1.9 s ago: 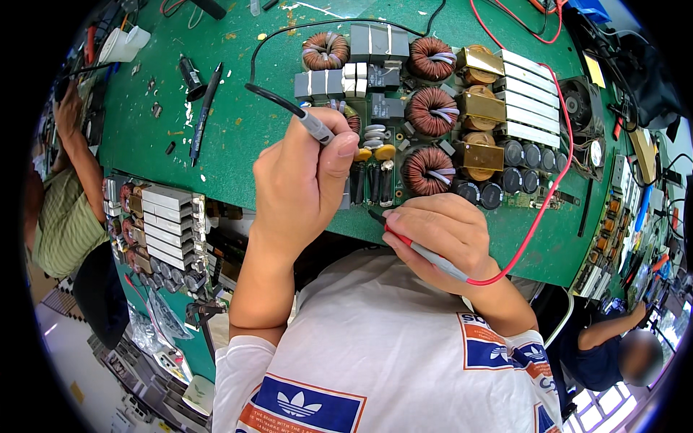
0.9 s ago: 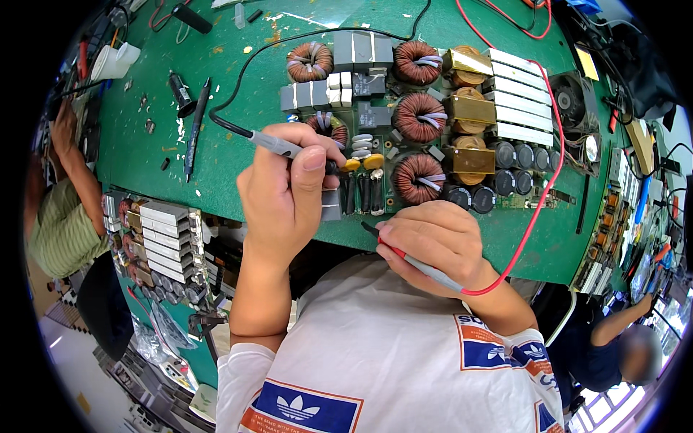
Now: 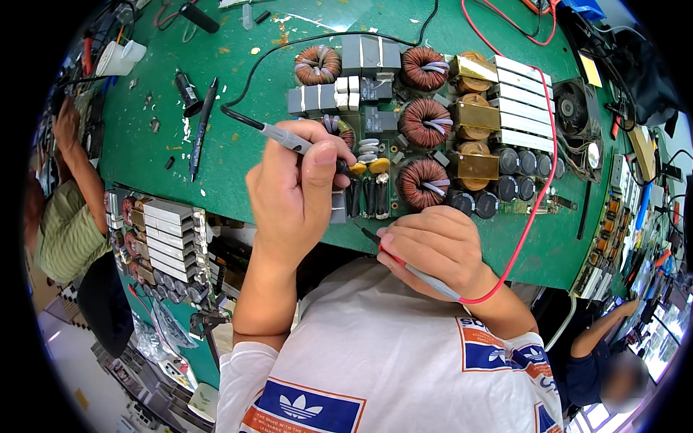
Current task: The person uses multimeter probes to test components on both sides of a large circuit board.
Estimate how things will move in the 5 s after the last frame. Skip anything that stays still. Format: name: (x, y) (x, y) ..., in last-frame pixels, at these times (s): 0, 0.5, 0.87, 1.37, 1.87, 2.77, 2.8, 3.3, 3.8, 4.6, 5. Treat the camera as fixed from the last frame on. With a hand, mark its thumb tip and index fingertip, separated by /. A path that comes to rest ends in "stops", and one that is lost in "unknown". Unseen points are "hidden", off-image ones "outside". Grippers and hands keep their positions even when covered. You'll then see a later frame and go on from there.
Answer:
black and gray multimeter probe: (301, 145) (317, 146) (317, 140) (316, 140) (309, 139) (310, 153) (310, 153) (308, 159) (308, 150) (238, 134) (237, 85)
red and gray multimeter probe: (412, 268) (419, 270) (422, 270) (421, 270) (423, 269) (420, 270) (420, 270) (420, 269) (418, 269) (488, 251) (468, 144)
left hand: (324, 139)/(324, 140) (344, 143)/(338, 144) (343, 137)/(337, 140) (344, 134)/(336, 140) (330, 135)/(331, 135) (332, 148)/(333, 149) (333, 146)/(333, 149) (330, 151)/(332, 151) (331, 143)/(332, 144) (244, 128)/(254, 108) (259, 77)/(256, 59)
right hand: (385, 250)/(391, 240) (397, 248)/(397, 242) (402, 245)/(401, 240) (401, 246)/(403, 237) (400, 247)/(403, 239) (397, 250)/(399, 238) (397, 250)/(399, 238) (396, 249)/(399, 239) (397, 248)/(399, 239) (436, 236)/(446, 222) (425, 140)/(431, 113)

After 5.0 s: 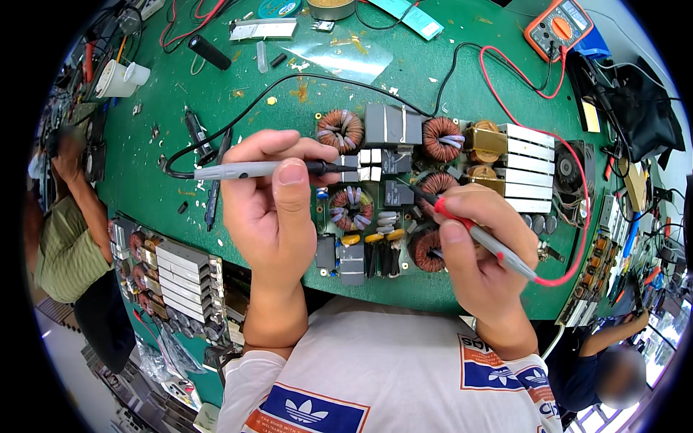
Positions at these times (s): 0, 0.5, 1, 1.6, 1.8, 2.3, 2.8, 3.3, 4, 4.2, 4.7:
large green circuit board: (435, 197) (435, 197) (435, 197) (435, 197) (435, 197) (435, 197) (435, 197) (435, 197) (435, 197) (438, 193) (448, 203)
black and gray multimeter probe: (269, 169) (302, 169) (314, 174) (272, 176) (257, 173) (314, 214) (143, 100) (212, 81) (238, 133) stops
red and gray multimeter probe: (476, 233) (462, 216) (469, 215) (476, 209) (495, 206) (465, 220) (260, 71) (246, 119) (239, 154) stops
left hand: (294, 167)/(284, 136) (330, 166)/(315, 146) (340, 172)/(322, 150) (287, 176)/(287, 133) (266, 178)/(281, 130) (347, 224)/(350, 151) (127, 62)/(187, 50) (225, 89)/(209, 73) (340, 254)/(326, 216) (346, 278)/(339, 231) (369, 291)/(357, 253)
right hand: (439, 224)/(449, 203) (434, 211)/(438, 195) (439, 208)/(443, 189) (448, 208)/(449, 191) (479, 206)/(468, 192) (480, 240)/(424, 244) (457, 317)/(472, 266) (527, 305)/(537, 282) (474, 287)/(482, 262) (468, 275)/(470, 254) (474, 279)/(481, 263)

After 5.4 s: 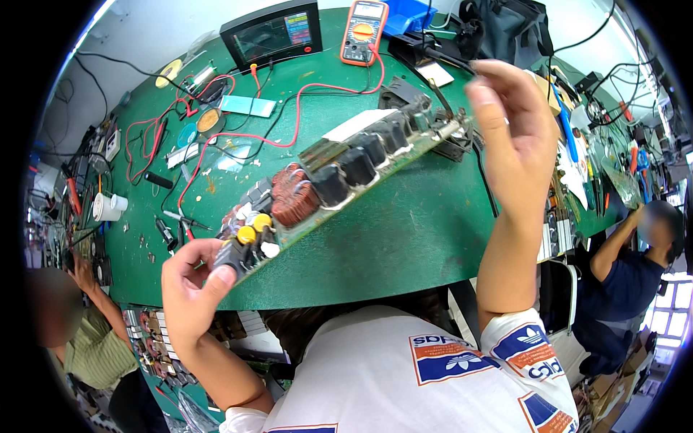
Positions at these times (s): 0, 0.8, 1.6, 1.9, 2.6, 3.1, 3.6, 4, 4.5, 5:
large green circuit board: (341, 184) (306, 135) (318, 201) (320, 207) (345, 208) (358, 201) (336, 215) stops
left hand: (231, 272)/(225, 251) (197, 219)/(186, 209) (244, 266)/(245, 255) (244, 269)/(248, 266) (253, 238)/(261, 240) (214, 248)/(216, 259) (202, 232)/(191, 233) (202, 229)/(193, 227) (188, 218)/(188, 207) (183, 207)/(192, 203)
right hand: (470, 93)/(472, 71) (413, 78)/(427, 69) (369, 74)/(395, 74) (343, 89)/(375, 86) (388, 82)/(415, 84) (386, 85)/(414, 87) (200, 210)/(211, 195) (191, 217)/(199, 209) (200, 209)/(207, 201) (347, 25)/(360, 19)

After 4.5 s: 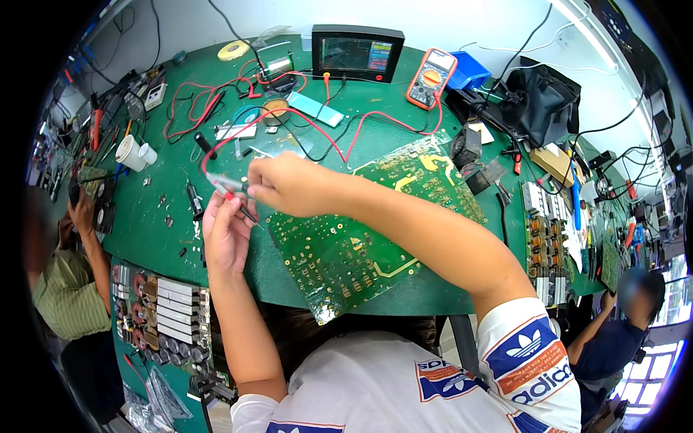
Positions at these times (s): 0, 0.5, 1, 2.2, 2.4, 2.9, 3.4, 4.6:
black and gray multimeter probe: (237, 188) (244, 195) (239, 193) (382, 249) (381, 256) (377, 256) (377, 263) (373, 258)
red and gray multimeter probe: (233, 201) (238, 196) (235, 197) (273, 255) (278, 263) (283, 261) (286, 263) (289, 276)
left hand: (232, 196)/(234, 185) (227, 184)/(237, 184) (227, 187)/(239, 187) (290, 258)/(287, 248) (298, 273)/(289, 263) (301, 274)/(292, 264) (298, 278)/(288, 269) (306, 279)/(294, 273)
right hand: (254, 190)/(260, 185) (416, 68)/(427, 66) (431, 75)/(436, 73) (379, 263)/(376, 249) (371, 268)/(368, 256) (367, 269)/(365, 258) (363, 275)/(362, 265) (357, 270)/(357, 262)

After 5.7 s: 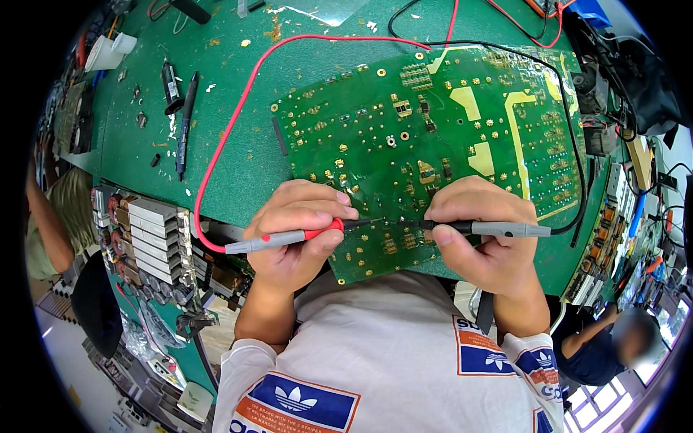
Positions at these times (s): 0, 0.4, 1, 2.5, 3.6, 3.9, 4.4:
black and gray multimeter probe: (472, 227) (450, 226) (433, 212) (502, 223) (499, 223) (499, 223) (487, 229)
red and gray multimeter probe: (301, 235) (295, 238) (281, 233) (299, 231) (311, 219) stops
left hand: (348, 231)/(327, 214) (334, 231)/(320, 218) (323, 224)/(302, 210) (346, 224)/(325, 213) (360, 212)/(339, 193) stops
right hand: (432, 229)/(437, 217) (421, 231)/(431, 223) (410, 226)/(416, 221) (459, 218)/(459, 212) (459, 218)/(463, 209) (457, 220)/(462, 211) (446, 226)/(452, 216)

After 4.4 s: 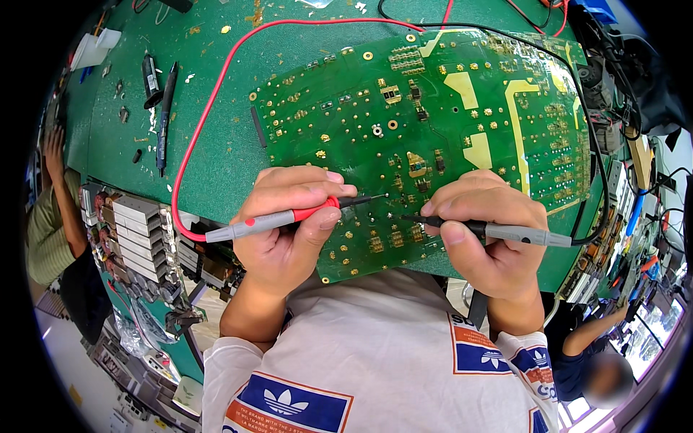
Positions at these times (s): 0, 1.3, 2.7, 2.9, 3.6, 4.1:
black and gray multimeter probe: (483, 229) (434, 213) (493, 202) (490, 203) (451, 211) (451, 192)
red and gray multimeter probe: (291, 216) (268, 208) (284, 177) (286, 176) (273, 184) (270, 171)
left hand: (342, 206)/(321, 189) (311, 192)/(297, 181) (336, 172)/(313, 153) (338, 171)/(316, 151) (318, 171)/(302, 157) (314, 159)/(301, 151)
right hand: (438, 225)/(445, 215) (415, 223)/(427, 221) (441, 201)/(451, 178) (439, 201)/(447, 178) (414, 207)/(432, 189) (417, 197)/(437, 190)

